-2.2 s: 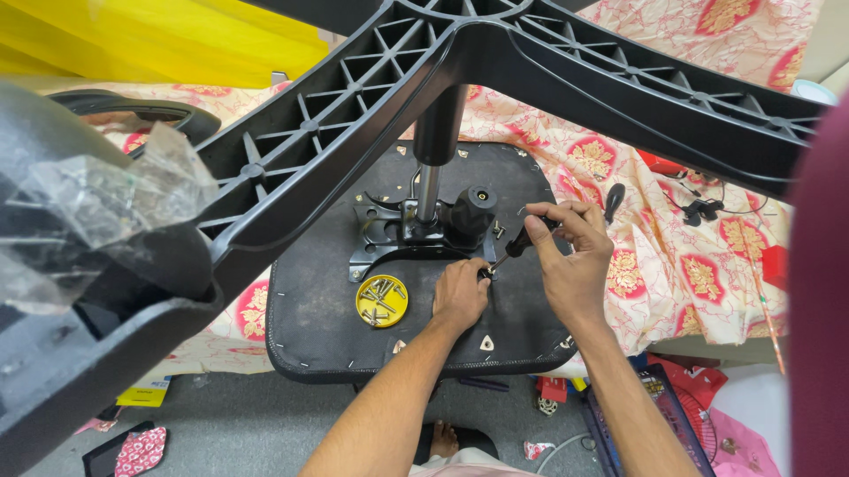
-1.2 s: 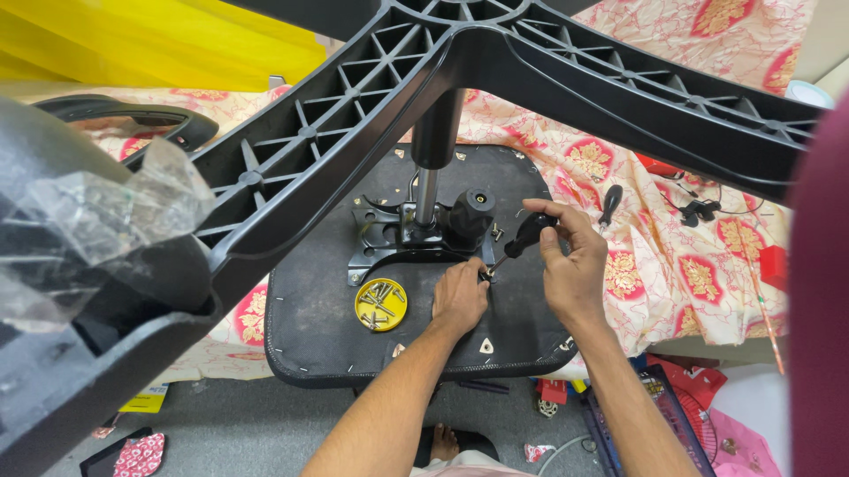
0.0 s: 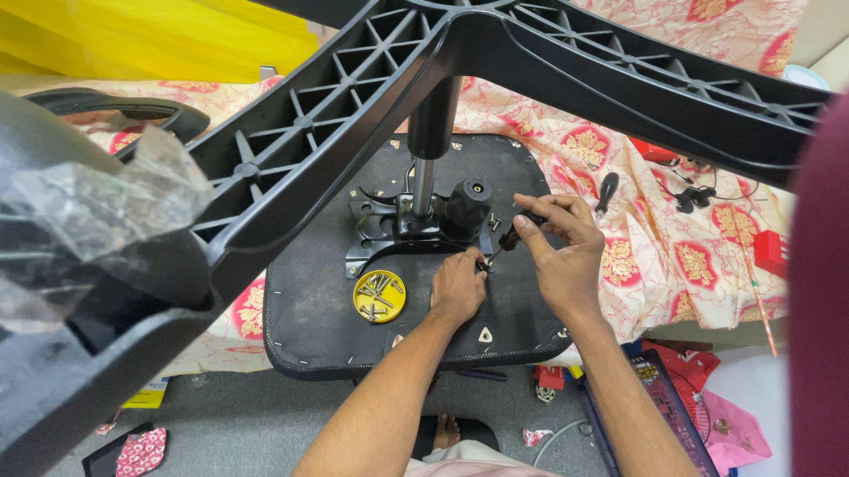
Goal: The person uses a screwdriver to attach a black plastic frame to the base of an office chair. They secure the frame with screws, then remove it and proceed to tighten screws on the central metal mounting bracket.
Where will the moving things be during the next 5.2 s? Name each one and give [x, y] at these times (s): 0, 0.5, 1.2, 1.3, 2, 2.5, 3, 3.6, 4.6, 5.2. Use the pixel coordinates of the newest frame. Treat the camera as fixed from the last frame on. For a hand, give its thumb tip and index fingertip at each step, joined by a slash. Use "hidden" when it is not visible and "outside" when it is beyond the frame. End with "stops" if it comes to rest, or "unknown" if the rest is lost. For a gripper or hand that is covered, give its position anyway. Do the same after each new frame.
right hand: [516, 222]/[519, 198] [530, 218]/[527, 186] [529, 216]/[526, 191] [521, 216]/[525, 191] [527, 215]/[527, 187] [518, 214]/[522, 195] [530, 216]/[531, 195] [515, 222]/[519, 195] [539, 218]/[538, 192] [546, 214]/[536, 191]

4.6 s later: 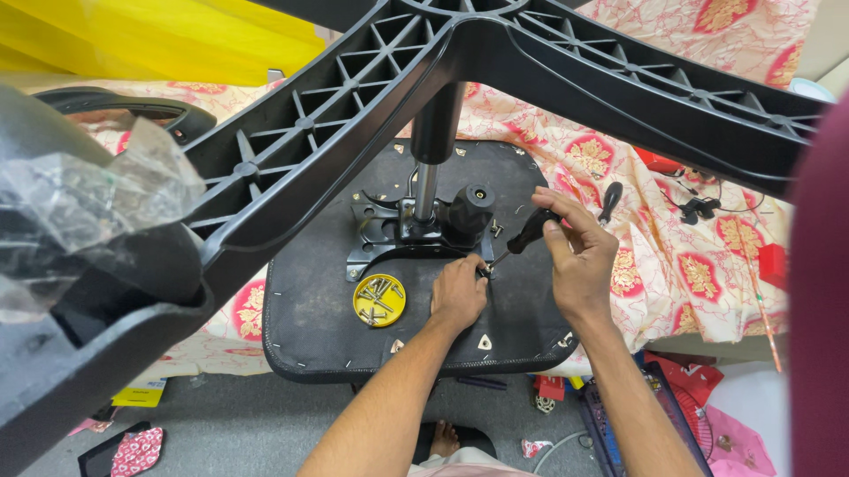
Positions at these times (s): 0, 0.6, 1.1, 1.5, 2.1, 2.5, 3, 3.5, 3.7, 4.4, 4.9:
right hand: [540, 227]/[539, 200] [547, 223]/[537, 200] [558, 216]/[542, 199] [543, 225]/[547, 193] [539, 222]/[537, 200] [542, 221]/[542, 207] [538, 230]/[535, 212] [538, 232]/[535, 214] [537, 231]/[536, 210] [543, 233]/[541, 205] [547, 229]/[542, 205]

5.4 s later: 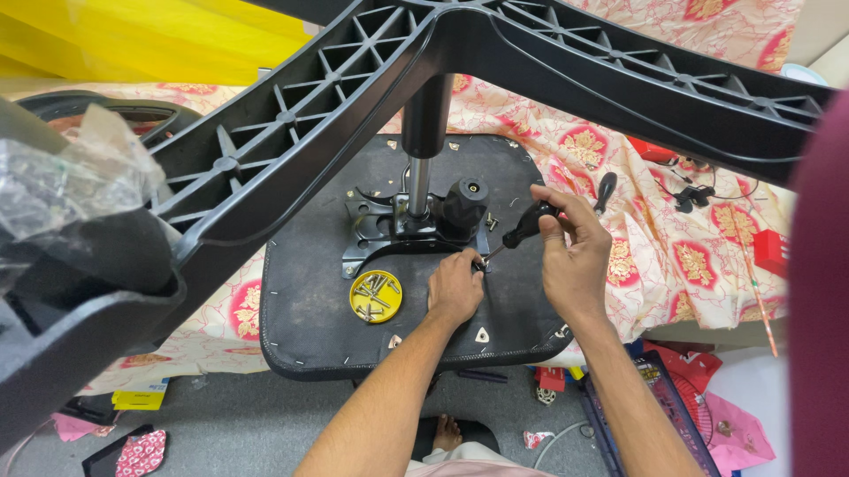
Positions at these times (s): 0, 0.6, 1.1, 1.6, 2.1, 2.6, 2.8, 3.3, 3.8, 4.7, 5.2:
black-handled screwdriver: [517, 235] [513, 234] [514, 234] [520, 246] [492, 255] [534, 234] [559, 234] [426, 240] [402, 238] [359, 233] [375, 222]
yellow lid holding screws: [375, 297] [375, 297] [375, 297] [375, 297] [375, 297] [378, 290] [382, 292] [325, 290] [232, 348] [232, 348] [336, 300]
black star-shaped chair base with casters: [450, 15] [450, 15] [450, 15] [450, 15] [450, 15] [450, 15] [450, 15] [450, 15] [445, 34] outside [443, 14]
left hand: [481, 275]/[477, 262] [481, 275]/[479, 262] [493, 263]/[480, 265] [491, 285]/[480, 289] [365, 292]/[357, 289] [396, 304]/[349, 275] [409, 312]/[360, 275] [345, 307]/[297, 270] [289, 315]/[171, 247] [270, 217]/[238, 202] [361, 300]/[332, 253]
right hand: [540, 216]/[535, 193] [538, 222]/[524, 195] [539, 223]/[532, 196] [526, 223]/[534, 195] [503, 226]/[513, 199] [549, 208]/[572, 182] [575, 210]/[599, 187] [440, 212]/[458, 181] [424, 232]/[436, 222] [356, 235]/[362, 189] [366, 224]/[384, 175]

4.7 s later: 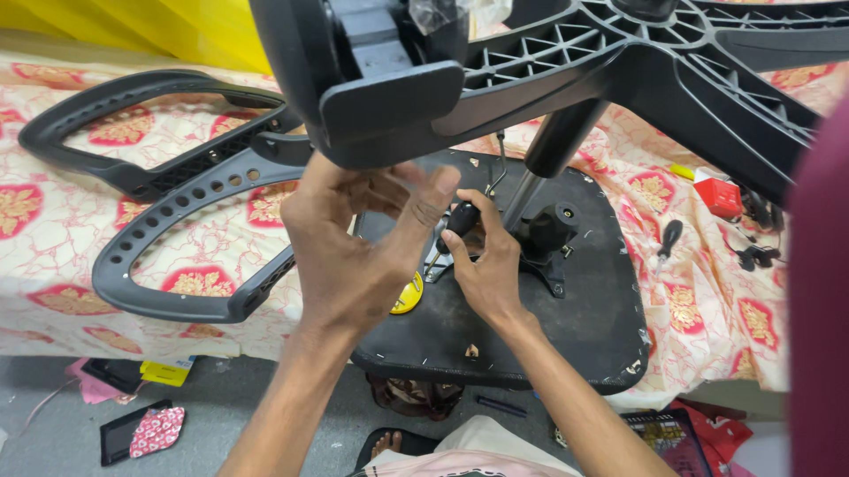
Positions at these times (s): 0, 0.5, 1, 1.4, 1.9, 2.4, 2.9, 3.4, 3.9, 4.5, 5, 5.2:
black-handled screwdriver: [452, 233] [462, 227] [470, 231] [459, 236] [463, 236] [446, 229] [445, 231] [435, 240] [440, 229] [418, 236] [401, 246] [383, 243]
yellow lid holding screws: [402, 291] [400, 296] [393, 273] [388, 251] stops
black star-shaped chair base with casters: [637, 40] [615, 53] stops
left hand: [436, 195]/[408, 179] [423, 300]/[400, 253] [402, 294]/[390, 242] [404, 273]/[389, 219] [425, 280]/[424, 274] [427, 276]/[423, 277] [429, 278]/[426, 275] [429, 279]/[426, 274] [430, 277]/[426, 270] stops
right hand: [448, 234]/[464, 194] [453, 228]/[479, 186] [461, 228]/[489, 187] [451, 236]/[476, 196] [458, 233]/[482, 193] [442, 220]/[448, 194] [449, 220]/[447, 200] [433, 197]/[444, 231] [446, 189]/[444, 193] [398, 223]/[398, 220] [372, 223]/[375, 222] [380, 210]/[382, 211]

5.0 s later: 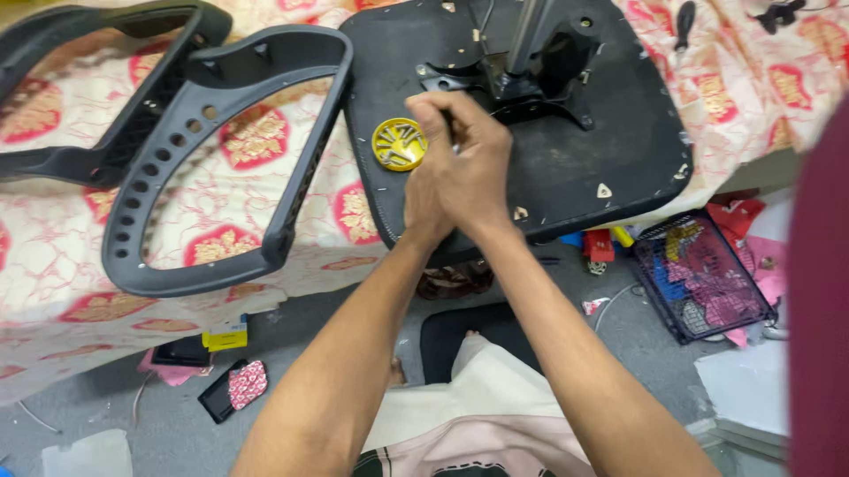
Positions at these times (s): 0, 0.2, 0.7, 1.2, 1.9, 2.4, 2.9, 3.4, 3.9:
black-handled screwdriver: [448, 126] [421, 129] [433, 116] [449, 137] [466, 106] [480, 114] [493, 109] [485, 107] [493, 101]
left hand: [455, 171]/[446, 159] [451, 169]/[443, 156] [460, 186]/[452, 178] [457, 192]/[444, 180] [448, 173]/[440, 152] [458, 167]/[449, 159] [455, 165]/[451, 159] [461, 163]/[454, 162] [464, 161]/[457, 157]
right hand: [409, 102]/[407, 102] [412, 84]/[411, 86] [396, 83]/[400, 83] [410, 110]/[411, 108] [470, 62]/[453, 64] [467, 95]/[470, 72] [497, 68]/[498, 51] [476, 87]/[479, 68] [486, 79]/[485, 64]

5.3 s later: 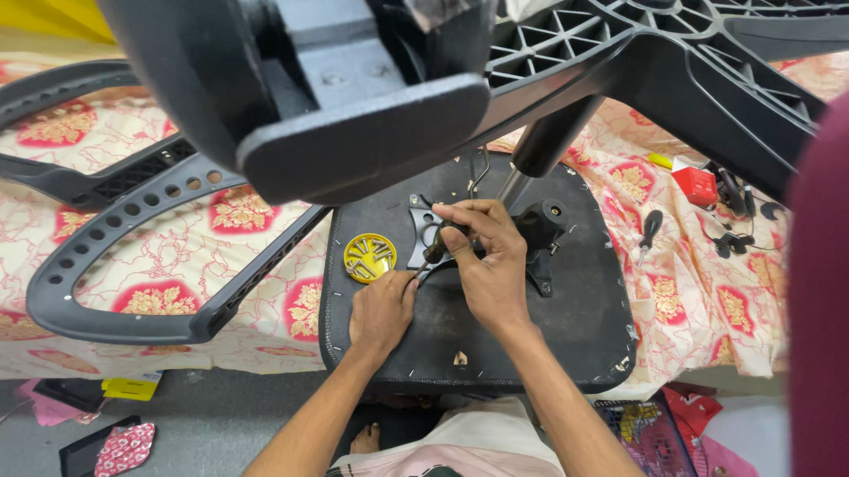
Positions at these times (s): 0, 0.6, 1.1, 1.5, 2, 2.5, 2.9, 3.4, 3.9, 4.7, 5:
right hand: [446, 233]/[439, 212] [419, 242]/[430, 214] [438, 231]/[444, 210] [440, 235]/[438, 209] [448, 235]/[440, 213] [454, 242]/[448, 215] [456, 235]/[450, 215] [450, 240]/[452, 212] [442, 232]/[450, 208] [451, 233]/[446, 211] [462, 229]/[453, 209]

